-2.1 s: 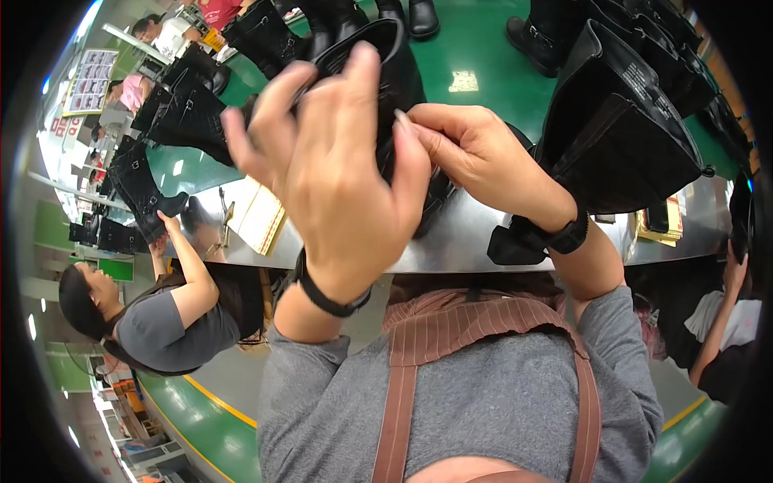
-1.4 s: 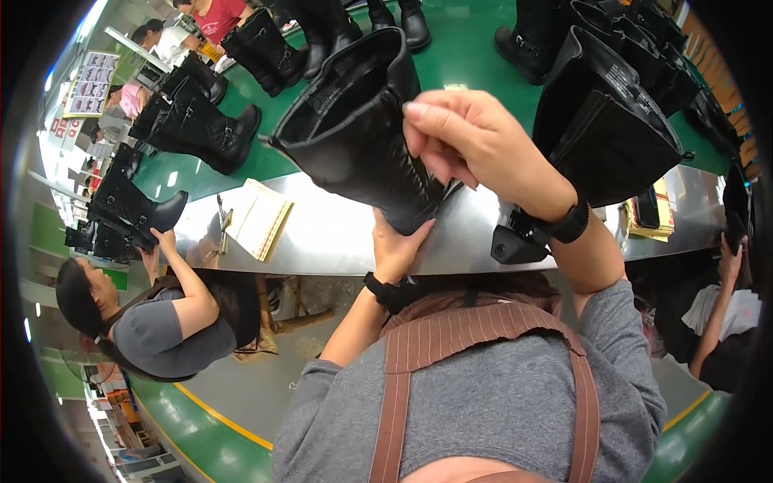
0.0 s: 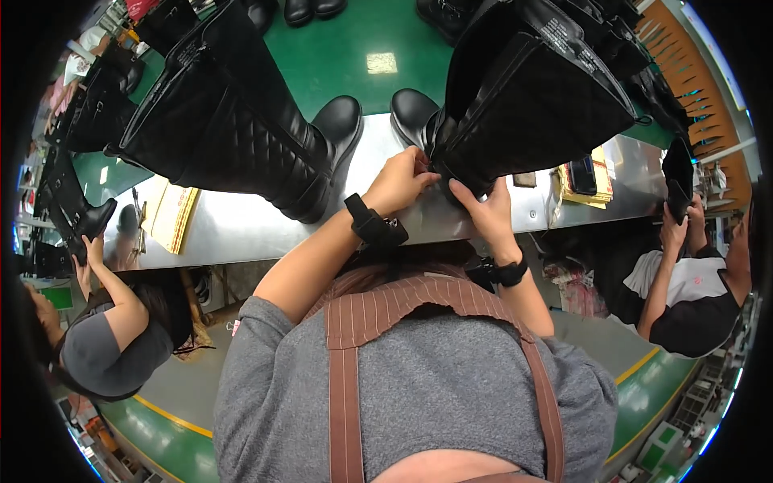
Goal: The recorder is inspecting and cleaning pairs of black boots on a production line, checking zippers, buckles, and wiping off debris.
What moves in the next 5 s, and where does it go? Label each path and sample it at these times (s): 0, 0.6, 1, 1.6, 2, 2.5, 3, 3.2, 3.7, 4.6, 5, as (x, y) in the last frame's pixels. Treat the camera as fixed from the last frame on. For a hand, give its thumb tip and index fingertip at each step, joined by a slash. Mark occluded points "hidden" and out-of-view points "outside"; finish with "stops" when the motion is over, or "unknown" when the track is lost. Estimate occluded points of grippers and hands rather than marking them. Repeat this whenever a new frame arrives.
black quilted tall boot: (242, 127) (242, 127) (242, 127) (264, 140) (268, 139) (171, 203) (458, 197) (439, 149) (302, 65) (300, 50) (296, 52)
black quilted tall boot: (519, 109) (539, 102) (508, 101) (500, 120) (500, 113) (269, 196) (561, 154) (594, 131) (406, 45) (402, 19) (400, 19)
left hand: (433, 176)/(427, 163) (446, 75)/(452, 116) (335, 235)/(323, 233) (327, 165)/(335, 144) (338, 167)/(358, 146) (327, 161)/(339, 139) (307, 131)/(349, 121) (296, 138)/(345, 125) (272, 147)/(308, 124) (284, 155)/(295, 136) (286, 157)/(292, 135)
right hand: (451, 188)/(479, 153) (451, 190)/(460, 168) (452, 198)/(458, 166) (455, 164)/(440, 151) (450, 161)/(425, 152) (419, 122)/(438, 74) (455, 106)/(419, 101) (462, 112)/(420, 105) (460, 116)/(422, 106) (445, 126)/(420, 122) (446, 132)/(427, 122)

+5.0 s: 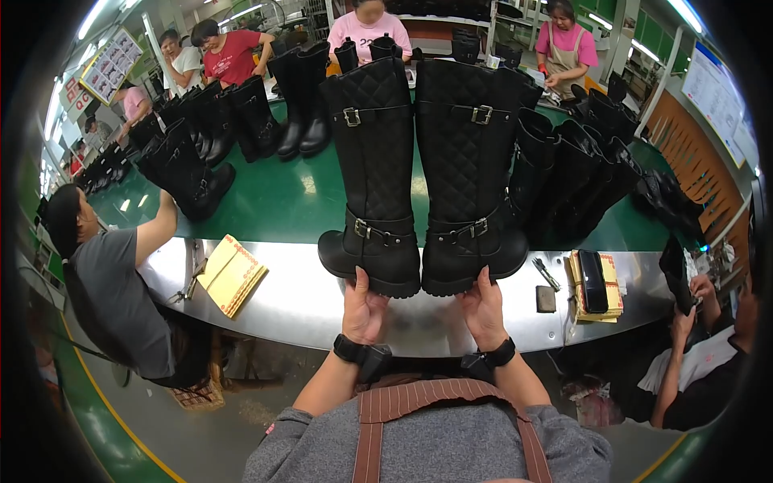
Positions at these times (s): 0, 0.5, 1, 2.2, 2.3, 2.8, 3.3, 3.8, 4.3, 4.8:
black quilted tall boot: (374, 181) (370, 186) (374, 231) (280, 235) (278, 235) (377, 230) (406, 241) (466, 240) (451, 242) (365, 164)
black quilted tall boot: (465, 181) (468, 186) (489, 215) (486, 240) (486, 240) (486, 240) (486, 240) (486, 240) (484, 181) (416, 175)
small red sticker: hidden hidden hidden (616, 302) (616, 303) (576, 286) (390, 217) (493, 243) (493, 243) hidden
left hand: (358, 269)/(362, 252) (363, 278)/(356, 258) (386, 281)/(379, 259) (372, 288)/(372, 278) (368, 285)/(375, 278) (382, 283)/(399, 278) (389, 272)/(406, 258) (397, 278)/(403, 254) (408, 287)/(407, 258) (296, 236)/(316, 235)
right hand: (486, 267)/(471, 258) (486, 273)/(477, 260) (465, 286)/(474, 250) (615, 306)/(618, 305) (613, 305)/(616, 304) (633, 230)/(631, 226) (394, 229)/(396, 212) (480, 311)/(455, 200) (451, 292)/(429, 213) (393, 101)/(406, 88)

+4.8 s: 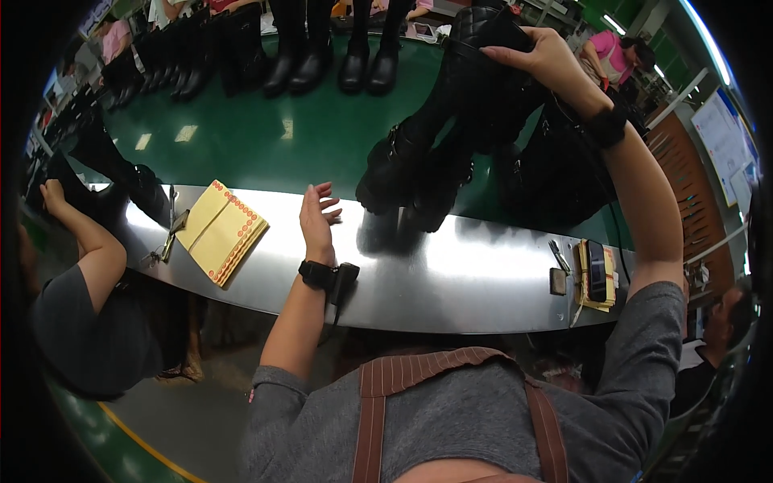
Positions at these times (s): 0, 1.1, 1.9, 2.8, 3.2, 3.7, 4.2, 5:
black quilted tall boot: (423, 115) (414, 63) stops
black quilted tall boot: (473, 139) (443, 67) stops
black quilted tall boot: hidden (492, 93) (481, 82) hidden hidden (422, 204) (417, 199) (351, 234)
black quilted tall boot: hidden (522, 97) (515, 79) hidden hidden (560, 273) (529, 224) (570, 263)
left hand: (310, 187)/(331, 187) (342, 202)/(346, 203) (343, 201)/(346, 203) (423, 234)/(427, 235) (335, 226)/(343, 217) (450, 290)/(404, 239) (421, 294)/(424, 271) (425, 296)/(415, 267)
right hand: (486, 57)/(490, 46) (514, 69)/(531, 50) (517, 34)/(532, 28) unknown

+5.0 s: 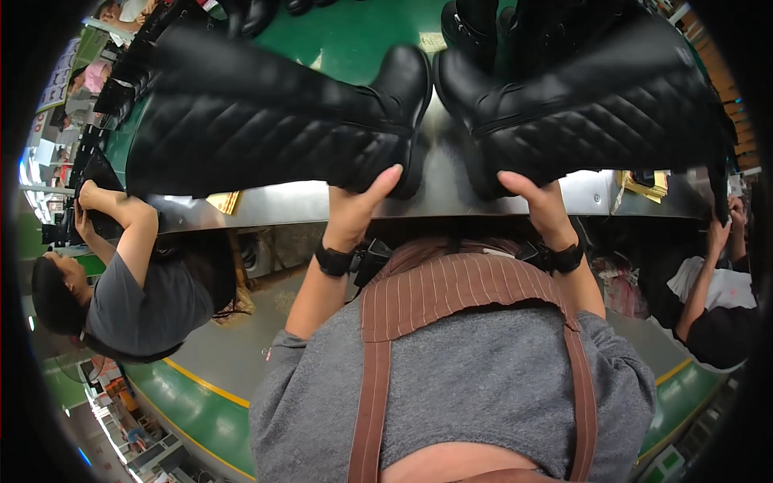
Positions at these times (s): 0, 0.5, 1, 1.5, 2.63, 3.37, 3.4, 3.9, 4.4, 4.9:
black quilted tall boot: (284, 127) (345, 124) (307, 143) (537, 185) (380, 63) (367, 34) (366, 35) (381, 39) (538, 109) (485, 69)
black quilted tall boot: (586, 121) (560, 123) (564, 147) (501, 39) (486, 59) (484, 23) (484, 24) (484, 29) (509, 223) outside
left hand: (398, 173)/(384, 144) (401, 152)/(419, 127) (434, 147)/(432, 135) (398, 166)/(382, 91) (337, 141)/(369, 117) (347, 145)/(365, 120) (347, 145)/(364, 121) (353, 151)/(397, 127) (421, 160)/(445, 145) (464, 142)/(394, 49)
right hand: (502, 177)/(503, 146) (534, 164)/(500, 149) (459, 168)/(458, 132) (538, 107)/(506, 101) (534, 122)/(499, 110) (531, 131)/(501, 117) (531, 131)/(502, 119) (519, 144)/(484, 127) (549, 141)/(481, 106) (486, 166)/(494, 92)

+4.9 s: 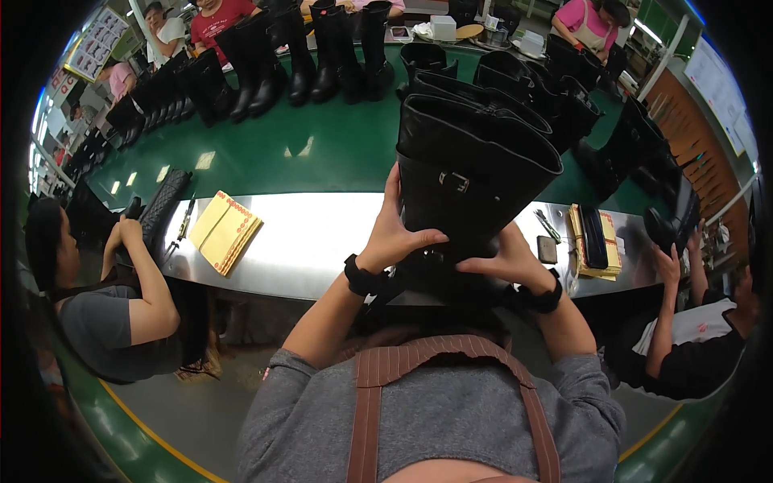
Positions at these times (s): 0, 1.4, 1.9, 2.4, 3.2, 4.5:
black quilted tall boot: (465, 181) hidden (450, 38) stops
black quilted tall boot: (483, 97) hidden (470, 46) stops
black buckled tall boot: (423, 63) (423, 63) (423, 63) (423, 63) (384, 91) (332, 107)
black quilted tall boot: (505, 75) (505, 75) (505, 75) (505, 75) (505, 75) (504, 128)
black quilted tall boot: (546, 125) (546, 125) (546, 125) (546, 125) (546, 125) (533, 151)
left hand: (446, 241)/(399, 161) (315, 192)/(321, 191) (326, 199)/(331, 200) (338, 193)/(341, 189) (383, 114)/(367, 115) (437, 212)/(412, 152)

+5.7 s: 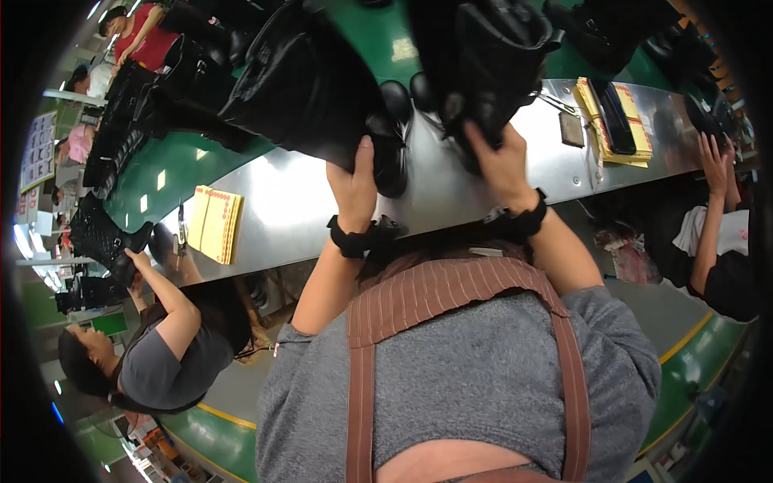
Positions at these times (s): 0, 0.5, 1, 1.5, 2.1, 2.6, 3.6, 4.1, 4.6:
black quilted tall boot: (316, 103) (303, 115) (324, 165) (320, 116) (313, 129) (300, 115) stops
black quilted tall boot: (483, 72) (529, 81) (529, 81) (529, 81) (529, 81) (529, 81) (555, 71) (542, 79) (541, 77)
left hand: (367, 140)/(363, 130) (317, 178)/(230, 158) (312, 299)/(311, 269) (286, 106)/(213, 94) (388, 185)/(365, 167) (387, 180)/(367, 165) (500, 129)/(502, 150) (426, 216)/(422, 213) (463, 165)/(453, 108)
right hand: (467, 131)/(476, 113) (503, 175)/(531, 155) (350, 113)/(349, 92) (367, 124)/(365, 101) (386, 162)/(399, 177) (339, 71)/(341, 118) (503, 159)/(509, 139) (502, 169)/(506, 140) (502, 162)/(505, 133)

